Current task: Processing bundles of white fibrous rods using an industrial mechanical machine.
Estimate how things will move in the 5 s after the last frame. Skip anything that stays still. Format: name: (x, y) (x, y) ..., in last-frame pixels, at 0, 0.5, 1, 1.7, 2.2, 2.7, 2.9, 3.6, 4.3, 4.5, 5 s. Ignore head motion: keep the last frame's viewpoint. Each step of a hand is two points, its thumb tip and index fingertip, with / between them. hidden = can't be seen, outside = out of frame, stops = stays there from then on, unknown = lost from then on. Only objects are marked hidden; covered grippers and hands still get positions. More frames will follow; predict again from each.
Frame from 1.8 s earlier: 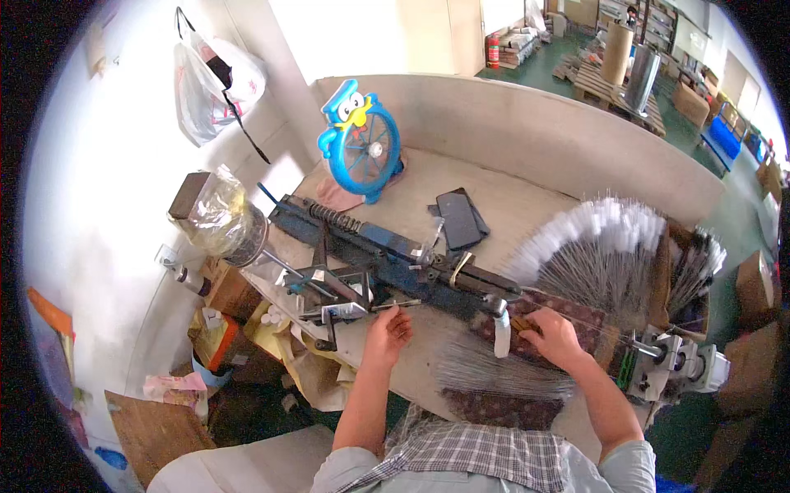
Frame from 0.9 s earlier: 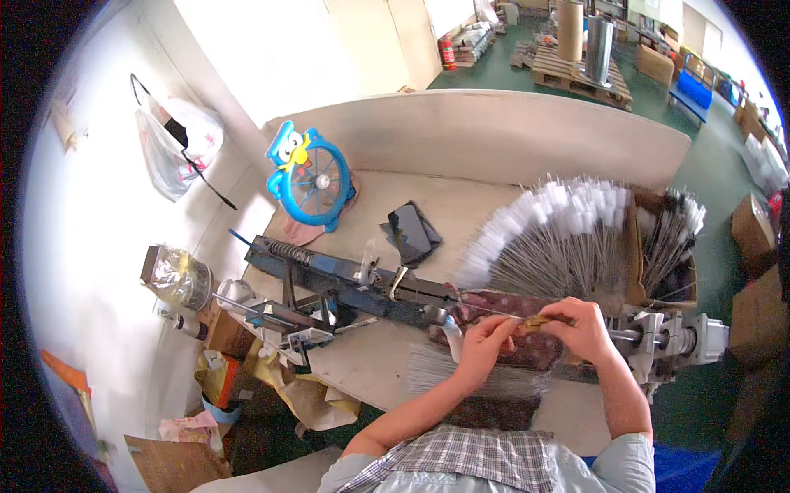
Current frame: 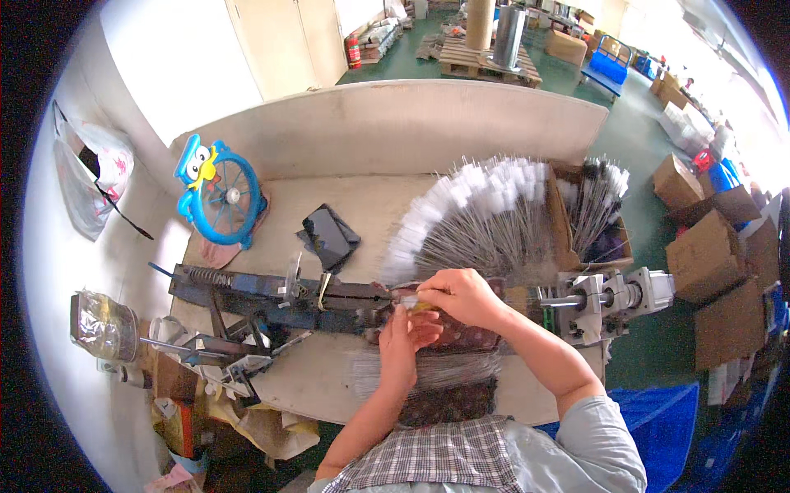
tuft of white bristles: (409, 301) (409, 301) (407, 302) (410, 303) (410, 302) (407, 301) (408, 300) (432, 304) stops
left hand: (399, 305)/(423, 309) (381, 308)/(405, 300) (394, 310)/(406, 304) (403, 311)/(405, 311) (407, 311)/(407, 308) (413, 308)/(411, 301) (413, 307)/(410, 307) (364, 313)/(404, 301) (518, 406)/(528, 393) (596, 423)/(609, 424) (530, 317)/(540, 295)
right hand: (423, 297)/(423, 292) (417, 308)/(420, 291) (420, 318)/(417, 294) (427, 318)/(422, 299) (425, 315)/(422, 296) (430, 313)/(425, 299) (430, 311)/(425, 297) (450, 321)/(449, 313) (594, 159)/(591, 161) (574, 155)/(570, 154) (565, 174)/(561, 174)

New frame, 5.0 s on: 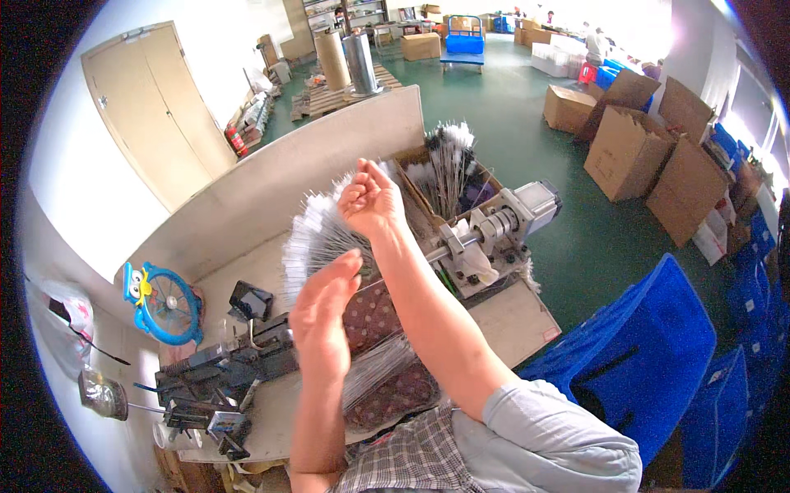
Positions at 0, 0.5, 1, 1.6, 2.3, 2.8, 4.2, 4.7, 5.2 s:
white clamp lever handle: (318, 351) (318, 351) (318, 351) (326, 347) (245, 363) (300, 360) (298, 363) (321, 345) (305, 348)
wire brush rod: hidden hidden hidden (374, 355) (396, 206) (340, 272) (338, 307) stops
tuft of white bristles: (306, 313) (306, 313) (306, 313) (306, 313) (306, 313) (326, 315) hidden hidden hidden
left hand: (335, 281)/(346, 262) (268, 434)/(270, 429) (217, 475)/(232, 473) (329, 336)/(335, 342) (365, 365)/(378, 373) (391, 282)/(388, 274) (342, 349)/(358, 355) (311, 342)/(334, 359) (324, 346)/(324, 350)
right hand: (369, 162)/(364, 164) (412, 168)/(405, 162) (394, 344)/(392, 339) (401, 339)/(404, 333) (448, 232)/(435, 223) (399, 255)/(390, 247) (309, 324)/(312, 320) (307, 329)/(314, 323) (352, 350)/(338, 346)

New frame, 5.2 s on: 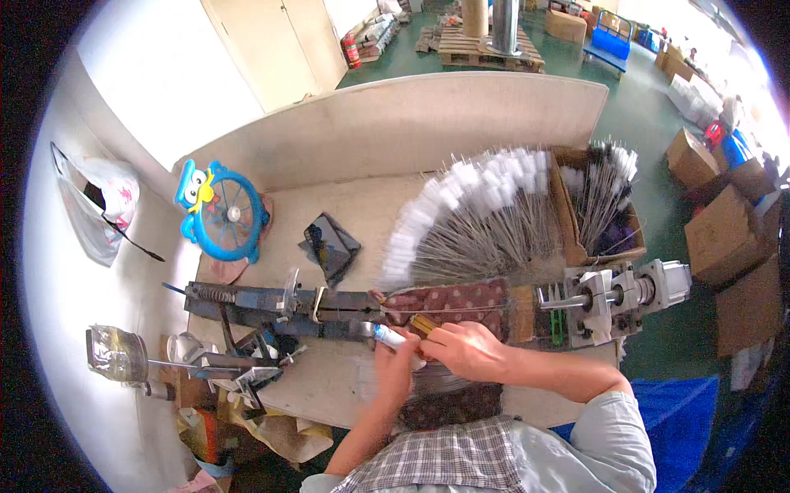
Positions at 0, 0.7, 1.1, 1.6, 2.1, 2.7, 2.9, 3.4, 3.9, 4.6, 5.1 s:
small brass comb tool: (423, 327) (430, 332) (441, 339) (458, 315) (433, 304) (423, 309) hidden hidden hidden hidden hidden
tuft of white bristles: hidden (286, 358) (288, 358) (431, 312) (401, 312) (385, 318) (386, 317) (392, 315) (392, 318) (387, 319) (394, 320)
left hand: (410, 335)/(408, 338) (293, 358)/(303, 359) (297, 359)/(303, 361) (430, 318)/(436, 316) (404, 316)/(412, 317) (378, 313)/(412, 307) (378, 319)/(400, 309) (400, 317)/(402, 311) (398, 317)/(404, 314) (389, 317)/(402, 310) (391, 316)/(403, 309)
right hand: (442, 354)/(428, 345) (429, 343)/(428, 326) (454, 341)/(436, 328) (473, 311)/(469, 298) (450, 303)/(447, 291) (419, 309)/(421, 297) (405, 324)/(406, 302) (423, 323)/(415, 308) (421, 323)/(414, 308) (415, 321)/(411, 306) (414, 319)/(412, 299)

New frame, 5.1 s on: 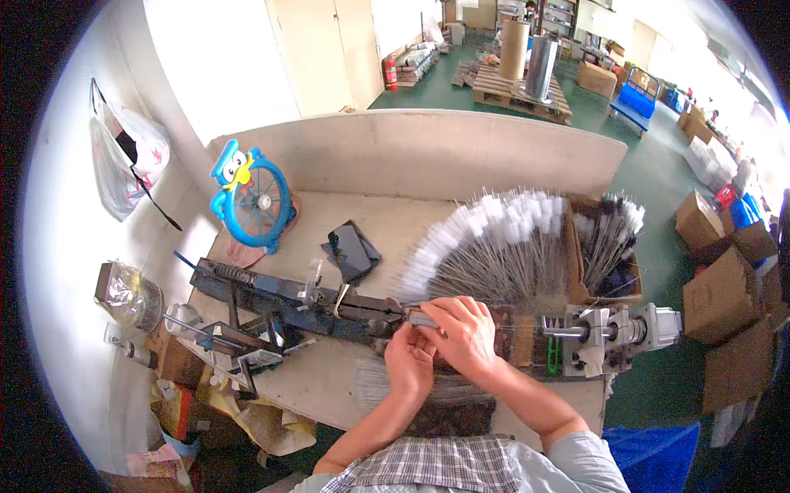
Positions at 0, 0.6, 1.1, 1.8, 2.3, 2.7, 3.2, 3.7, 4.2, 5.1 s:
white clamp lever handle: (419, 345) (419, 345) (419, 345) (419, 345) (419, 345) (421, 340) (362, 336) (362, 336) (362, 336) (412, 353)
wire brush rod: (483, 323) (483, 323) (483, 323) (483, 323) (483, 323) (483, 323) (483, 323) (491, 323) (440, 266) hidden
wire brush rod: hidden hidden hidden hidden (450, 370) (464, 374) (515, 284) (483, 270) (468, 322) (466, 321)
tuft of white bristles: (421, 318) (424, 316) (446, 318) (446, 318) (446, 318) (446, 318) (446, 318) hidden hidden hidden
left hand: (403, 324)/(416, 319) (406, 322)/(414, 317) (381, 324)/(415, 316) (230, 376)/(238, 375) (308, 376)/(316, 372) (432, 339)/(439, 349) (458, 363)/(469, 373) (481, 321)/(475, 319) (442, 288)/(441, 285) (410, 345)/(399, 356)
right hand: (427, 328)/(429, 309) (435, 330)/(434, 313) (460, 339)/(455, 330) (492, 379)/(498, 376) (507, 378)/(498, 370) (499, 381)/(495, 369) (568, 317)/(561, 305) (543, 312)/(538, 305) (500, 330)/(501, 326) (412, 318)/(417, 318)

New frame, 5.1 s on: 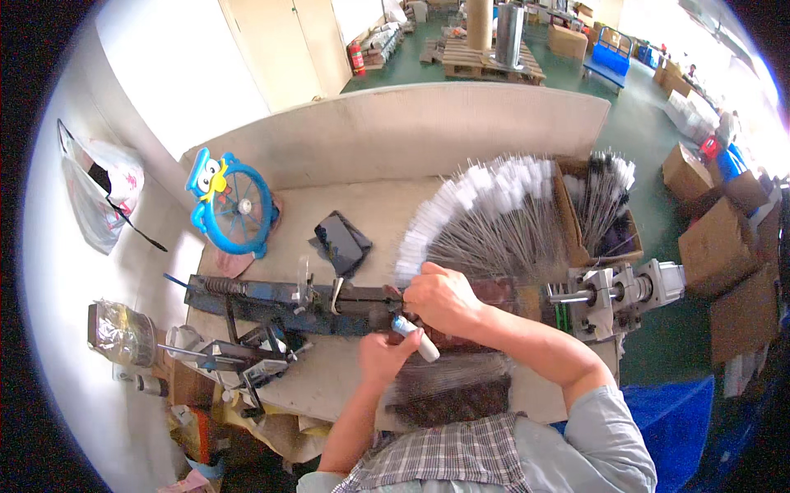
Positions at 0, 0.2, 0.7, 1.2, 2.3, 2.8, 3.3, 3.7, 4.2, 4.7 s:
small brass comb tool: hidden hidden (419, 334) (435, 329) (452, 308) (435, 305) hidden hidden hidden hidden
white clamp lever handle: (420, 340) (417, 338) (401, 337) (420, 339) stops
wire brush rod: (469, 299) (477, 298) (485, 300) stops
tuft of white bristles: hidden hidden hidden (293, 355) (434, 298) (420, 303) stops
left hand: (416, 331)/(406, 344) (415, 333)/(414, 337) (414, 340)/(406, 339) (291, 355)/(301, 357) (419, 309)/(424, 311) (417, 310)/(431, 315) (394, 313)/(414, 307) (416, 309)/(417, 309) (418, 310)/(419, 308) (423, 310)/(421, 306)
right hand: (414, 304)/(419, 303) (432, 314)/(429, 308) (431, 337)/(430, 329) (453, 331)/(437, 323) (475, 307)/(471, 296) (436, 300)/(434, 292) (424, 314)/(422, 293) (440, 317)/(434, 301) stops

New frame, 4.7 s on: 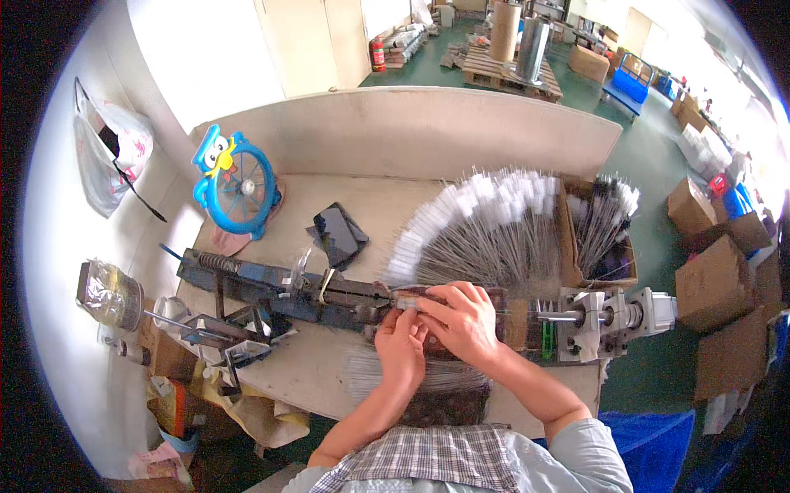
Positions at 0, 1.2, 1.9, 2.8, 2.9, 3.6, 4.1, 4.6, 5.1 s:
wire brush rod: (473, 308) (473, 308) (473, 308) (473, 308) (473, 308) (473, 308) (473, 308) (475, 268) hidden
thin metal wire: hidden hidden hidden hidden (438, 360) (461, 359) (539, 264) (506, 303) (463, 310)
tuft of white bristles: (407, 302) (409, 300) (432, 301) (432, 301) (432, 301) (432, 301) (432, 301) hidden hidden
left hand: (410, 311)/(409, 307) (412, 309)/(408, 307) (379, 312)/(405, 304) (227, 374)/(240, 375) (260, 371)/(272, 369) (332, 342)/(368, 349) (486, 352)/(490, 341) (489, 287)/(491, 275) (386, 343)/(392, 344)
right hand: (427, 321)/(424, 302) (429, 317)/(428, 301) (450, 325)/(449, 317) (483, 362)/(487, 359) (485, 362)/(487, 357) (524, 356)/(515, 348) (565, 284)/(562, 277) (520, 313)/(519, 308) (404, 307)/(406, 304)

